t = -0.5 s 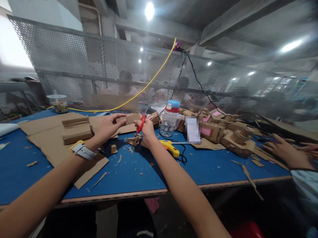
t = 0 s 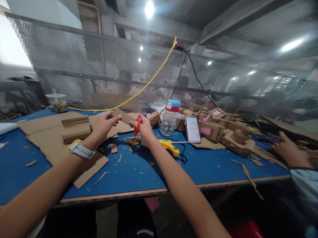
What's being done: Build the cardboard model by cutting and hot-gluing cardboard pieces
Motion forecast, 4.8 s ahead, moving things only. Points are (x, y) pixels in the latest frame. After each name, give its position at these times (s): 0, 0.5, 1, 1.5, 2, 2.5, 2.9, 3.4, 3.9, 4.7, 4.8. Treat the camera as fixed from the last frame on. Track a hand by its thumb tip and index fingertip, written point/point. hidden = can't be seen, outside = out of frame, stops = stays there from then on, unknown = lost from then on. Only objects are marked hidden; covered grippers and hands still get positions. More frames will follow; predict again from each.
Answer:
red-handled scissors: (139, 123) (143, 122) (131, 130) (128, 130) (128, 131) (127, 131) (127, 131) (128, 130) (127, 131) (136, 126) (137, 125)
small cardboard strip: (125, 117) (135, 114) (124, 106) (130, 114) (130, 114) (129, 114) (128, 114) (131, 115) (130, 113) (128, 122) (129, 122)
left hand: (124, 116)/(120, 118) (133, 122)/(131, 120) (121, 113)/(118, 109) (121, 114)/(119, 114) (123, 115)/(119, 115) (123, 114)/(118, 115) (122, 115)/(118, 114) (125, 117)/(121, 116) (122, 114)/(118, 114) (125, 118)/(123, 117) (128, 121)/(124, 119)
right hand: (128, 120)/(134, 121) (131, 117)/(138, 118) (118, 126)/(127, 130) (117, 125)/(124, 136) (118, 124)/(125, 135) (116, 127)/(123, 136) (117, 126)/(124, 136) (120, 125)/(124, 136) (115, 127)/(123, 136) (122, 124)/(132, 122) (124, 122)/(134, 121)

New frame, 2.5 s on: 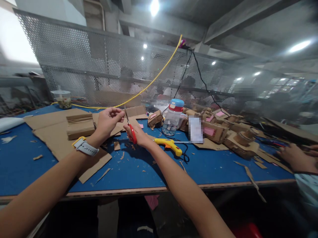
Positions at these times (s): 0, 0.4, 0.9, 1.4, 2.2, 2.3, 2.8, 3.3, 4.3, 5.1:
red-handled scissors: (131, 129) (130, 129) (131, 128) (130, 129) (139, 124) (141, 123) (136, 125) (135, 126) (133, 127) (132, 127)
small cardboard strip: (133, 112) (132, 112) (134, 114) (134, 111) (131, 120) (132, 120) (119, 105) (129, 110) stops
left hand: (127, 112)/(122, 112) (126, 113)/(122, 112) (129, 115)/(124, 114) (126, 112)/(122, 112) (129, 116)/(126, 115) (132, 119)/(128, 117) (118, 109)/(116, 112) (126, 114)/(120, 117) (128, 115)/(122, 118) (129, 115)/(119, 120)
right hand: (120, 124)/(126, 134) (120, 124)/(127, 134) (123, 122)/(127, 134) (119, 125)/(127, 134) (126, 122)/(135, 120) (128, 120)/(137, 119) (126, 119)/(132, 123) (124, 120)/(130, 130) (124, 121)/(129, 133) (123, 120)/(129, 133)

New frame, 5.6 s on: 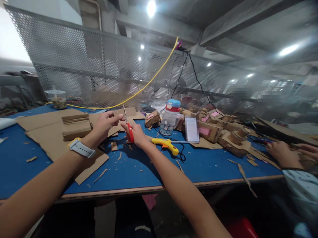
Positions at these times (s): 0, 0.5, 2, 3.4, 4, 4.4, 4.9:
left hand: (125, 115)/(117, 120) (126, 115)/(120, 118) (127, 115)/(119, 120) (127, 116)/(122, 115) stops
right hand: (119, 122)/(127, 134) (118, 122)/(128, 134) (119, 121)/(128, 134) (118, 122)/(122, 134) (119, 122)/(123, 136) (117, 125)/(121, 135) unknown

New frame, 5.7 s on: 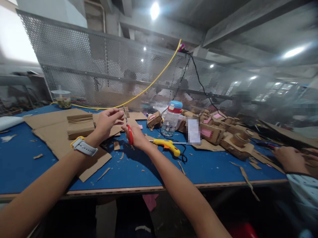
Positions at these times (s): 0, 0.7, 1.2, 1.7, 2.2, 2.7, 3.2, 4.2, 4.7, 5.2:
red-handled scissors: (129, 130) (128, 133) (132, 129) (131, 129) (136, 126) (138, 126) (130, 130) stops
small cardboard strip: (124, 112) (120, 108) (131, 116) (131, 116) (125, 113) (130, 118) (123, 117) (122, 113) stops
left hand: (126, 112)/(122, 114) (121, 111)/(118, 111) (131, 119)/(128, 121) (130, 119)/(128, 121) (123, 116)/(121, 117) (128, 118)/(129, 114) (126, 116)/(125, 115) (127, 112)/(123, 116) (126, 113)/(122, 115) (128, 115)/(124, 115)
right hand: (119, 125)/(123, 135) (117, 127)/(124, 138) (126, 121)/(125, 133) (123, 123)/(126, 134) (123, 119)/(129, 126) (126, 118)/(130, 124) (118, 126)/(124, 132) (123, 121)/(120, 131) (121, 123)/(121, 133) (121, 121)/(121, 133)

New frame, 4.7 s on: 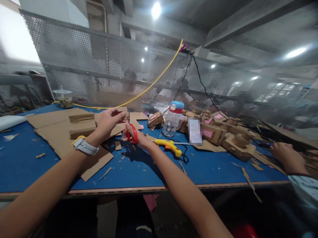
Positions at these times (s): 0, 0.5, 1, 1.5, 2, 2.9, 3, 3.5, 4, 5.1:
red-handled scissors: (132, 130) (131, 130) (132, 130) (132, 130) (131, 130) (130, 131) (130, 131) (130, 130) (132, 129) (123, 143)
small cardboard strip: (123, 112) (123, 112) (122, 112) (123, 112) (124, 113) (122, 113) (122, 112) (122, 112) (125, 115) (91, 111)
left hand: (128, 113)/(124, 115) (130, 115)/(126, 115) (128, 114)/(125, 115) (130, 114)/(126, 115) (130, 115)/(126, 116) (127, 114)/(124, 116) (127, 114)/(124, 116) (128, 115)/(123, 115) (131, 118)/(126, 119) (98, 113)/(87, 116)
right hand: (123, 123)/(123, 133) (122, 121)/(123, 133) (123, 121)/(122, 133) (123, 120)/(125, 133) (123, 122)/(125, 135) (121, 125)/(126, 137) (121, 126)/(126, 138) (121, 124)/(124, 137) (123, 122)/(125, 134) (121, 140)/(125, 141)

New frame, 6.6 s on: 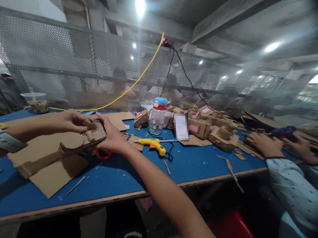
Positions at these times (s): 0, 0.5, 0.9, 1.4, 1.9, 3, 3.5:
small cardboard strip: (93, 120) (77, 115) (95, 129) (96, 130) (95, 131) (90, 130) (97, 128)
partly built cardboard box model: (83, 138) (80, 137) (86, 133) (88, 134) (87, 133) (81, 142) (88, 146)
left hand: (92, 131)/(90, 132) (71, 120)/(70, 119) (83, 132)/(86, 136) (89, 129)/(90, 136) (88, 139)/(95, 137) (86, 137)/(87, 133) (90, 131)/(94, 128)
right hand: (89, 147)/(92, 114) (88, 147)/(91, 124) (93, 135)/(101, 116) (94, 136)/(99, 116) (98, 135)/(101, 116) (92, 143)/(93, 124) (102, 147)/(103, 125)

